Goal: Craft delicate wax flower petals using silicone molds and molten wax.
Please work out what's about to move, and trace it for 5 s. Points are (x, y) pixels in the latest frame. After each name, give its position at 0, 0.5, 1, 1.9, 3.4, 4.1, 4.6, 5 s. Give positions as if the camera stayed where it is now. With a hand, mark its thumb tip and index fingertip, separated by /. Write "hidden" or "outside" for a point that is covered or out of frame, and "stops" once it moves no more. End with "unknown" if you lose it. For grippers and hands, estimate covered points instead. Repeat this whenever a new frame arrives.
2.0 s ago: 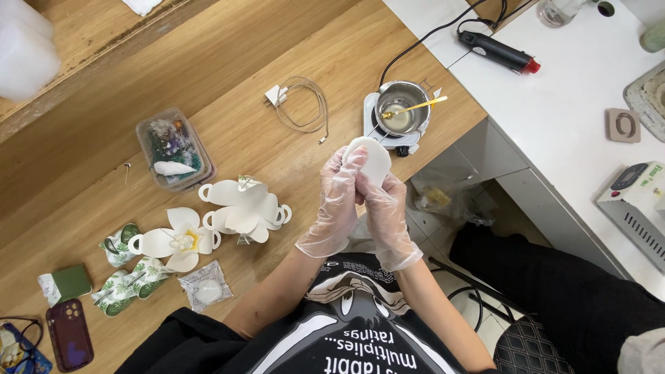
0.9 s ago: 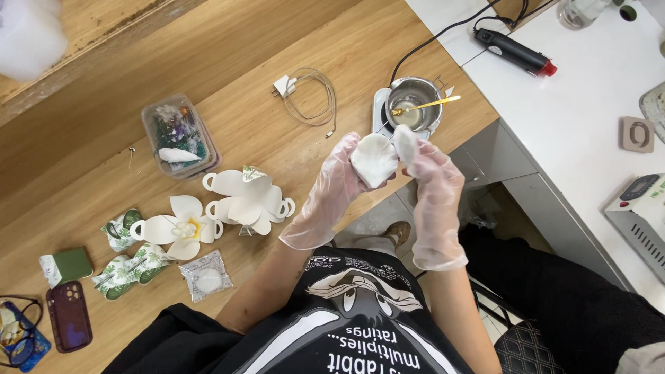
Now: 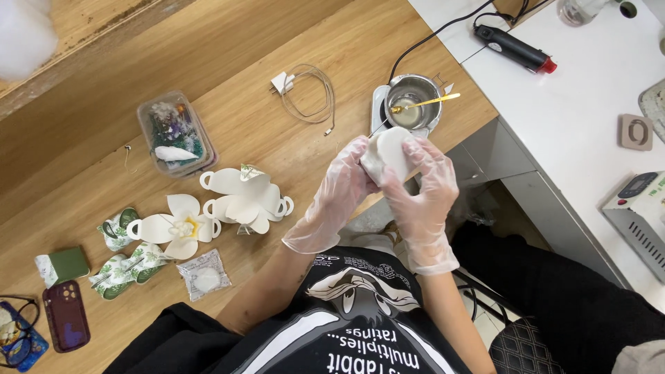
white silicone petal mold half with wax petal: (373, 161) (373, 165) (379, 169) (386, 174) (384, 174) (380, 171) (373, 161) (369, 162)
white veined silicone mold press half: hidden (380, 152) (393, 139) (399, 134) (401, 138) (397, 140) (389, 136) (383, 142)
left hand: (359, 140)/(385, 139) (374, 159)/(377, 153) (378, 160)/(386, 157) (384, 164)/(386, 162) (378, 163)/(379, 161) (376, 159)/(375, 159) (334, 138)/(390, 133) (342, 139)/(388, 136)
right hand: (391, 168)/(408, 144) (388, 170)/(397, 146) (388, 171)/(387, 154) (395, 173)/(388, 165) (391, 171)/(385, 167) (390, 172)/(383, 161) (371, 172)/(401, 144) (371, 174)/(405, 136)

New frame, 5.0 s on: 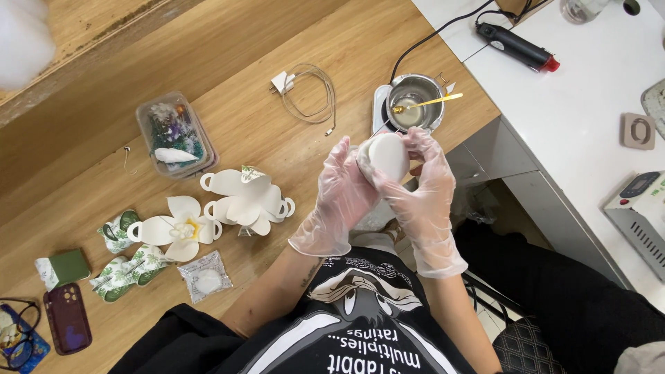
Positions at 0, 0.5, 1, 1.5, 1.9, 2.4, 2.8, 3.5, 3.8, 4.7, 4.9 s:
white silicone petal mold half with wax petal: (370, 160) (375, 159) (358, 159) (294, 180) (327, 169) (428, 283) (438, 298) (358, 154) (354, 161) (351, 167) (349, 170)
white veined silicone mold press half: (388, 157) hidden (395, 151) (324, 197) (322, 199) (316, 207) (316, 207) hidden hidden hidden hidden
left hand: (342, 137)/(389, 134) (339, 137)/(387, 136) (318, 141)/(371, 137) (256, 169)/(295, 156) (266, 149)/(338, 139) (283, 226)/(419, 202) (281, 239)/(432, 209) (318, 131)/(369, 129) (319, 139)/(366, 136) (317, 145)/(364, 145) (316, 149)/(359, 149)
right hand: (372, 173)/(407, 134) (480, 145)/(448, 130) (428, 154)/(414, 142) (328, 197)/(331, 196) (336, 188)/(344, 170) (409, 182)/(405, 171) (427, 179)/(430, 168) (469, 283)/(385, 232) (544, 301)/(455, 284) (384, 216)/(340, 190) (588, 281)/(391, 242)

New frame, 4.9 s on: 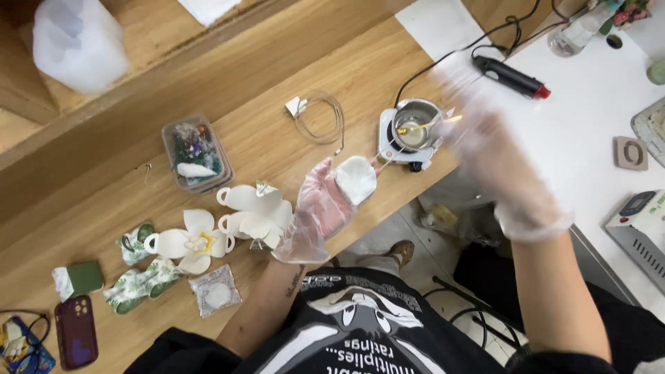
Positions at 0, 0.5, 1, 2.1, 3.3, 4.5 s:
white silicone petal mold half with wax petal: (355, 180) (356, 180) (353, 184) (351, 177) (350, 174) (342, 177)
left hand: (326, 160)/(364, 161) (324, 160)/(364, 164) (321, 161)/(362, 166) (321, 156)/(362, 158) (322, 153)/(362, 154) (312, 155)/(355, 157)
right hand: (563, 207)/(421, 186) (426, 228)/(385, 221) (438, 225)/(366, 207) (406, 224)/(366, 182) (484, 123)/(462, 90) (398, 188)/(362, 162)

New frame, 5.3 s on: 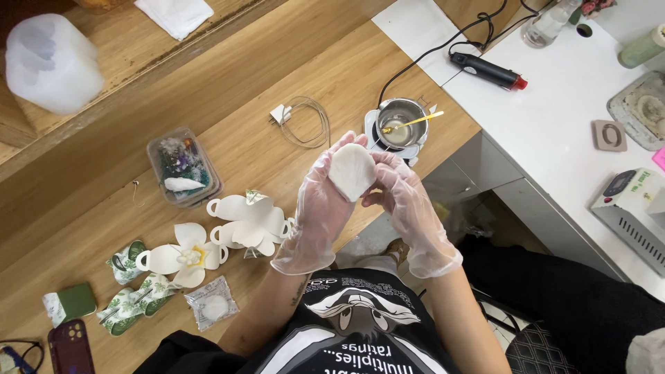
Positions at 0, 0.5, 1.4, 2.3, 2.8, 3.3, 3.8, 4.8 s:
white silicone petal mold half with wax petal: (352, 171) (375, 197) (553, 192) (389, 115) (387, 116) (396, 118) (385, 125) (193, 252)
left hand: (324, 153)/(352, 135) (360, 188)/(388, 138) (506, 168)/(497, 103) (358, 104)/(391, 102) (359, 105)/(390, 104) (368, 105)/(401, 104) (363, 114)/(388, 111) (161, 271)/(174, 244)
right hand: (381, 166)/(361, 159) (422, 201)/(393, 168) (479, 203)/(471, 150) (470, 101)/(450, 110) (465, 76)/(447, 76) (493, 58)/(465, 49) (500, 101)/(490, 103) (333, 224)/(334, 226)

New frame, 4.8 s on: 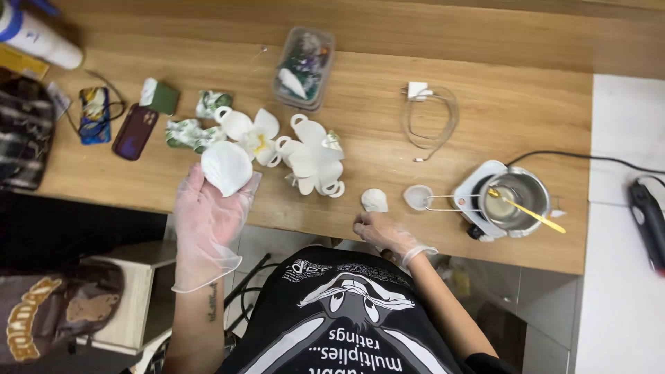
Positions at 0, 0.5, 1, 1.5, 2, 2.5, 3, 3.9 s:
white silicone petal mold half with wax petal: (226, 167) (169, 187) (339, 141) (450, 184) (527, 193) (542, 210) (532, 227) (550, 223)
yellow sculpting tool with white tips: (556, 214) (556, 214) (556, 214) (556, 214) (556, 214) (598, 248) outside outside
left hand: (194, 164)/(219, 150) (132, 193)/(148, 179) (309, 124)/(333, 123) (435, 153)/(457, 164) (510, 166)/(527, 176) (530, 198)/(539, 201) (532, 206)/(534, 211) (543, 180)/(597, 214)
right hand: (357, 228)/(358, 229) (308, 227)/(309, 225) (380, 247)/(383, 243) (458, 289)/(457, 283) (524, 238)/(523, 242) (539, 235)/(567, 238) (608, 313)/(633, 304) (560, 288)/(575, 284)

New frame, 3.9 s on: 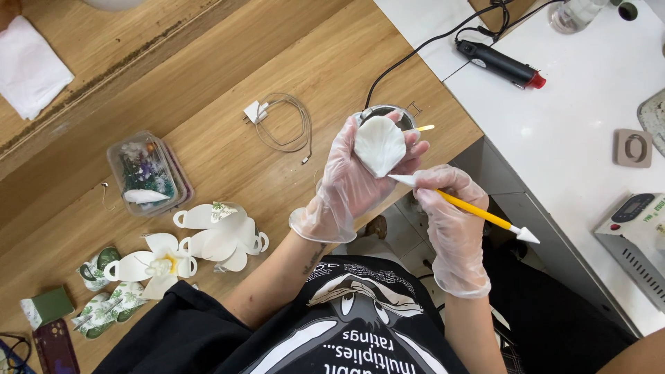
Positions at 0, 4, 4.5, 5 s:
white silicone petal mold half with wax petal: (379, 145) (483, 294) (379, 149) (387, 158)
yellow sculpting tool with white tips: (465, 207) (547, 226) (525, 202) (458, 169)
left hand: (349, 116)/(399, 113) (401, 175)/(499, 182) (355, 122)/(400, 122) (365, 131)/(406, 132)
right hand: (422, 191)/(425, 181) (490, 193)/(489, 183) (489, 180)/(488, 170) (456, 144)/(433, 127)

